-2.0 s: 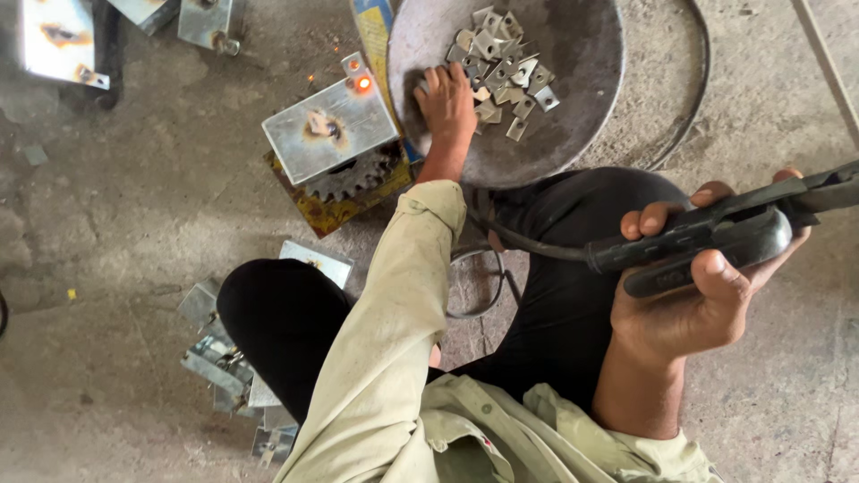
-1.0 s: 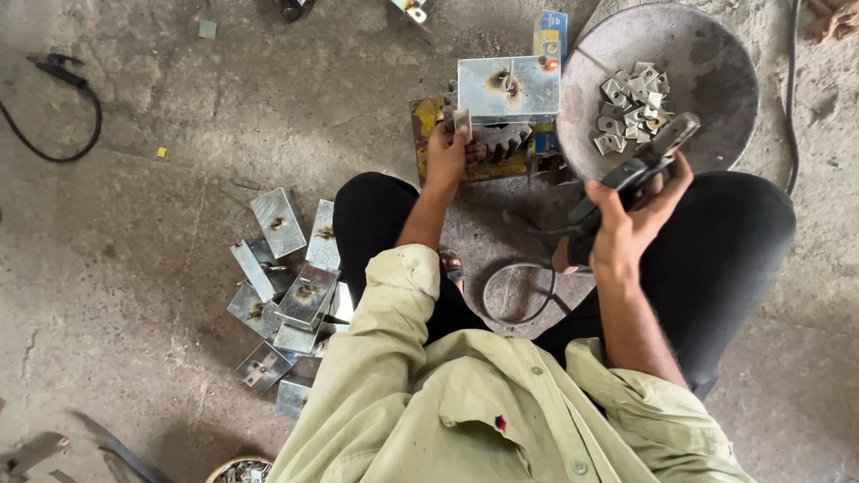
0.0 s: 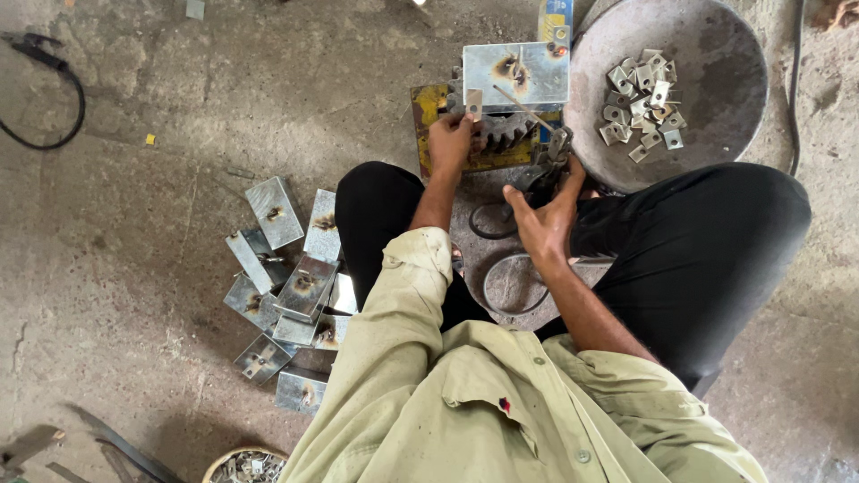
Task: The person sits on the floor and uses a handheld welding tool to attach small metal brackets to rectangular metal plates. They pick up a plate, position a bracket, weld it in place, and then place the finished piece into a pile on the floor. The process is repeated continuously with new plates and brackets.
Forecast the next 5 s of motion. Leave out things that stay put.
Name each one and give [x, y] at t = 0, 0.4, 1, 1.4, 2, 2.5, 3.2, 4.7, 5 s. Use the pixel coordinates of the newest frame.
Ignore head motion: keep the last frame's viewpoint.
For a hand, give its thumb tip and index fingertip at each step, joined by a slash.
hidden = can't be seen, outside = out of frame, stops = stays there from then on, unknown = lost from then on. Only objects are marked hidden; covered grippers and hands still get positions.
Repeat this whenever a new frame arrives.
black welding electrode holder: [550, 177] [548, 174] [548, 168] [547, 165] [550, 164] [552, 162] [559, 160] [631, 157] [624, 160]
left hand: [471, 110]/[475, 117] [474, 110]/[473, 113] [476, 109]/[475, 113] [477, 109]/[474, 111] [477, 109]/[473, 111] [481, 108]/[472, 113] [481, 115]/[479, 116] [482, 108]/[477, 113] [478, 67]/[458, 58]
right hand: [508, 190]/[572, 151] [512, 189]/[567, 151] [513, 180]/[569, 144] [510, 177]/[562, 139] [515, 175]/[574, 143] [513, 173]/[569, 137] [536, 172]/[559, 148] [653, 140]/[624, 146] [628, 154]/[617, 155]

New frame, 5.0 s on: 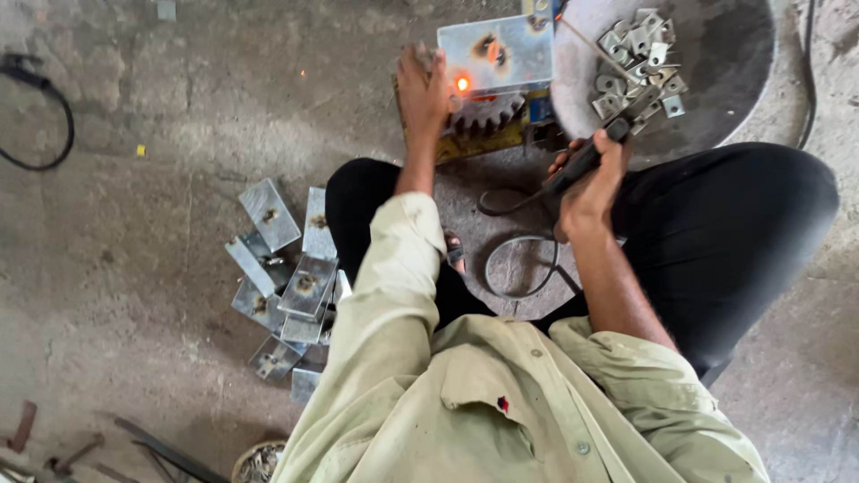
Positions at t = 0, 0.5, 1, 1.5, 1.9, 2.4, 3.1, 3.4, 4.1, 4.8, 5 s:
black welding electrode holder: [601, 142] [604, 136] [604, 122] [536, 136] [525, 136] [520, 142] [521, 141] [523, 142] [579, 119] stops
rectangular metal plate: [495, 55] [476, 91] [453, 78] [431, 54] [430, 54] [428, 52] [426, 51] [424, 54] [425, 59] outside outside
small metal bracket: [455, 102] [487, 150] [496, 132] [486, 73] [486, 73] hidden hidden hidden [483, 83] hidden hidden
left hand: [441, 56]/[420, 48] [429, 86]/[425, 93] [428, 101]/[428, 88] [424, 83]/[425, 77] [424, 86]/[424, 79] [427, 88]/[426, 78] [425, 88]/[425, 80] [423, 89]/[423, 80] [422, 90]/[425, 84] outside outside
right hand: [604, 136]/[594, 137] [606, 133]/[614, 121] [568, 138]/[637, 108] [508, 167]/[563, 111] [501, 168]/[547, 110] [499, 169]/[542, 110] [501, 171]/[542, 110] [500, 170]/[542, 112] [544, 139]/[609, 99] [552, 142]/[607, 103] [545, 147]/[596, 105]

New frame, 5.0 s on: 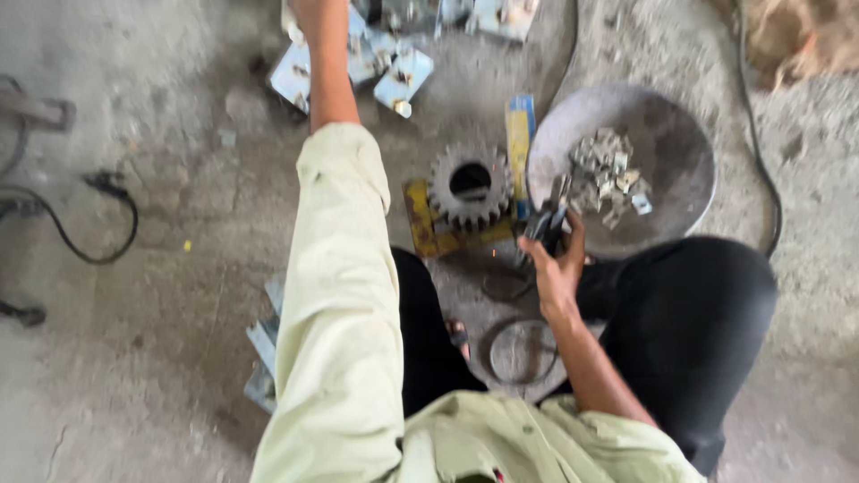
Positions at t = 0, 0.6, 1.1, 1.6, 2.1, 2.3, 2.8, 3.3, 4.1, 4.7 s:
black welding electrode holder: [548, 223] [538, 233] [539, 238] [544, 237] [554, 246] [577, 227] [639, 218] [621, 219] [800, 246] [815, 229]
rectangular metal plate: hidden hidden [285, 421] [293, 412] [314, 285] [367, 173] [454, 146] [466, 158] [479, 149] [479, 149]
left hand: outside [341, 383]/[336, 377] [347, 398]/[333, 391] [290, 387]/[303, 400] [305, 290]/[305, 291] [362, 192]/[361, 188] [408, 161]/[422, 156] [426, 170]/[413, 149] [579, 211]/[584, 194] [568, 169]/[558, 166]
right hand: [523, 241]/[565, 208] [526, 245]/[569, 216] [535, 232]/[549, 212] [536, 240]/[551, 217] [547, 242]/[574, 217] [569, 237]/[599, 210] [623, 234]/[664, 197] [605, 237]/[640, 203] [809, 254]/[823, 237] [804, 245]/[832, 226]

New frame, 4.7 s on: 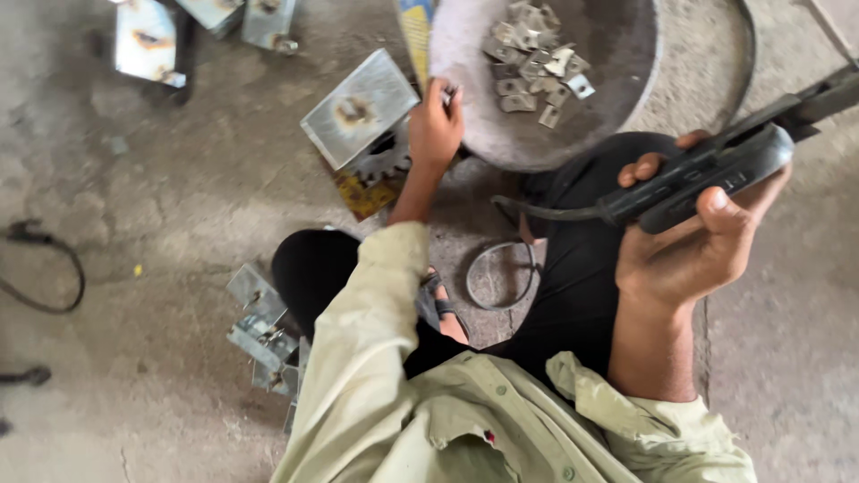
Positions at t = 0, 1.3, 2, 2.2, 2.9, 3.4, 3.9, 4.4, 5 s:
black welding electrode holder: [725, 161] [378, 205] [377, 203] [376, 204] [374, 199] [367, 202] [354, 219] [387, 186] [449, 170]
small metal bracket: [447, 91] [321, 155] [325, 158] [324, 157] [326, 160] [327, 158] [328, 157] [329, 156] [335, 165]
left hand: [460, 95]/[448, 94] [324, 166]/[329, 164] [319, 169]/[322, 164] [320, 168]/[323, 163] [318, 171]/[328, 169] [320, 171]/[328, 168] [322, 167]/[328, 164] [323, 166]/[329, 163] [279, 102]/[285, 98]
right hand: [708, 195]/[750, 144] [356, 233]/[386, 177] [359, 234]/[383, 182] [359, 233]/[384, 182] [356, 233]/[380, 184] [355, 236]/[374, 183] [349, 248]/[354, 194] [371, 218]/[397, 166] [422, 197]/[472, 149]

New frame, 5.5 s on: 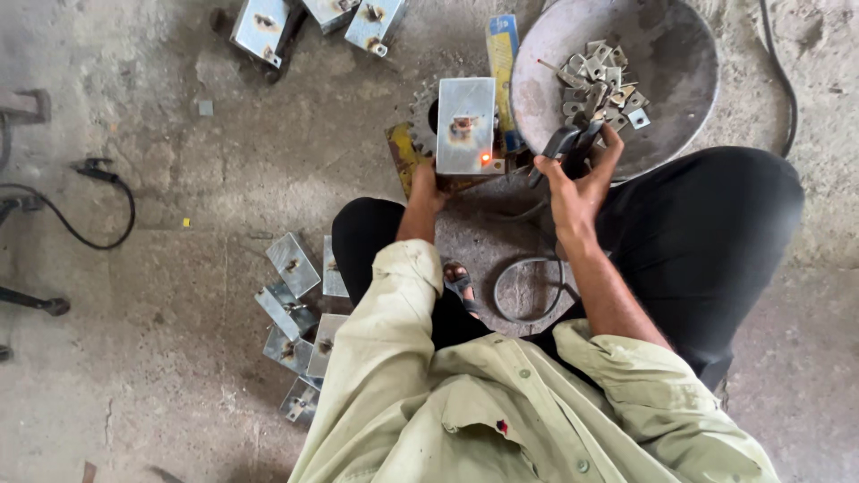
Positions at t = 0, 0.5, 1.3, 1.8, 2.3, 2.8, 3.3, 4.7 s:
black welding electrode holder: [574, 141] [566, 145] [512, 162] [510, 164] [509, 164] [511, 161] [573, 131] outside
rectangular metal plate: [466, 125] [470, 101] [431, 106] [428, 100] [427, 101] [429, 95] [428, 109] [478, 76]
small metal bracket: [495, 166] [516, 150] [484, 115] hidden hidden hidden [484, 118] [509, 27]
left hand: [439, 151]/[451, 147] [457, 142]/[462, 131] [438, 148]/[435, 139] [440, 144]/[439, 137] [441, 145]/[440, 139] [443, 141]/[441, 130] [438, 152]/[437, 141] [598, 108]/[590, 102]
right hand: [539, 161]/[603, 124] [535, 162]/[597, 120] [496, 189]/[524, 131] [494, 188]/[521, 131] [494, 190]/[520, 132] [493, 189]/[522, 133] [540, 154]/[605, 106] [832, 92]/outside

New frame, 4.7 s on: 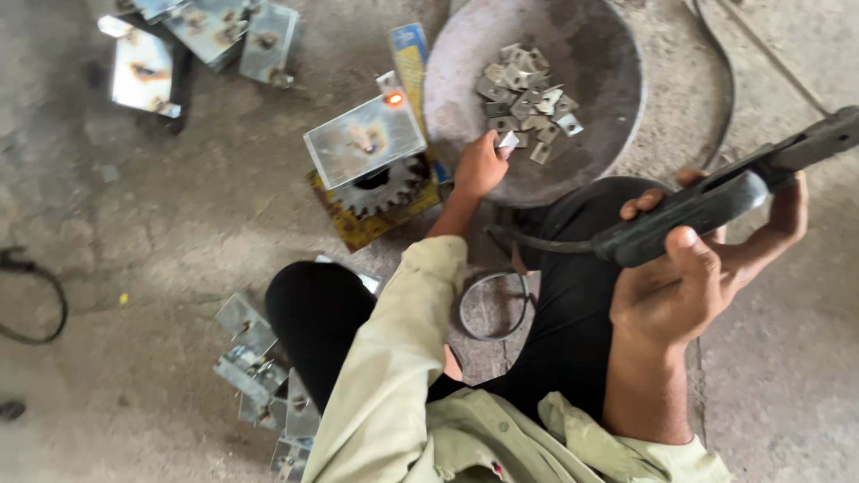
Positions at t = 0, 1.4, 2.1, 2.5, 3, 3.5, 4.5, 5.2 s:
black welding electrode holder: [711, 201] [392, 249] [386, 257] [385, 255] [387, 252] [386, 246] [400, 246] [393, 247]
small metal bracket: [507, 142] [340, 195] [342, 199] stops
left hand: [507, 146]/[498, 140] [340, 208]/[342, 204] [339, 212]/[340, 209] [338, 209]/[339, 206] [337, 211]/[339, 208] [340, 210]/[345, 206] [343, 206]/[344, 205] [342, 215]/[343, 203]
right hand: [682, 228]/[793, 181] [372, 281]/[408, 230] [367, 280]/[395, 231] [366, 279]/[392, 231] [370, 274]/[396, 228] [371, 274]/[393, 228] [381, 268]/[409, 219] [376, 271]/[400, 224]

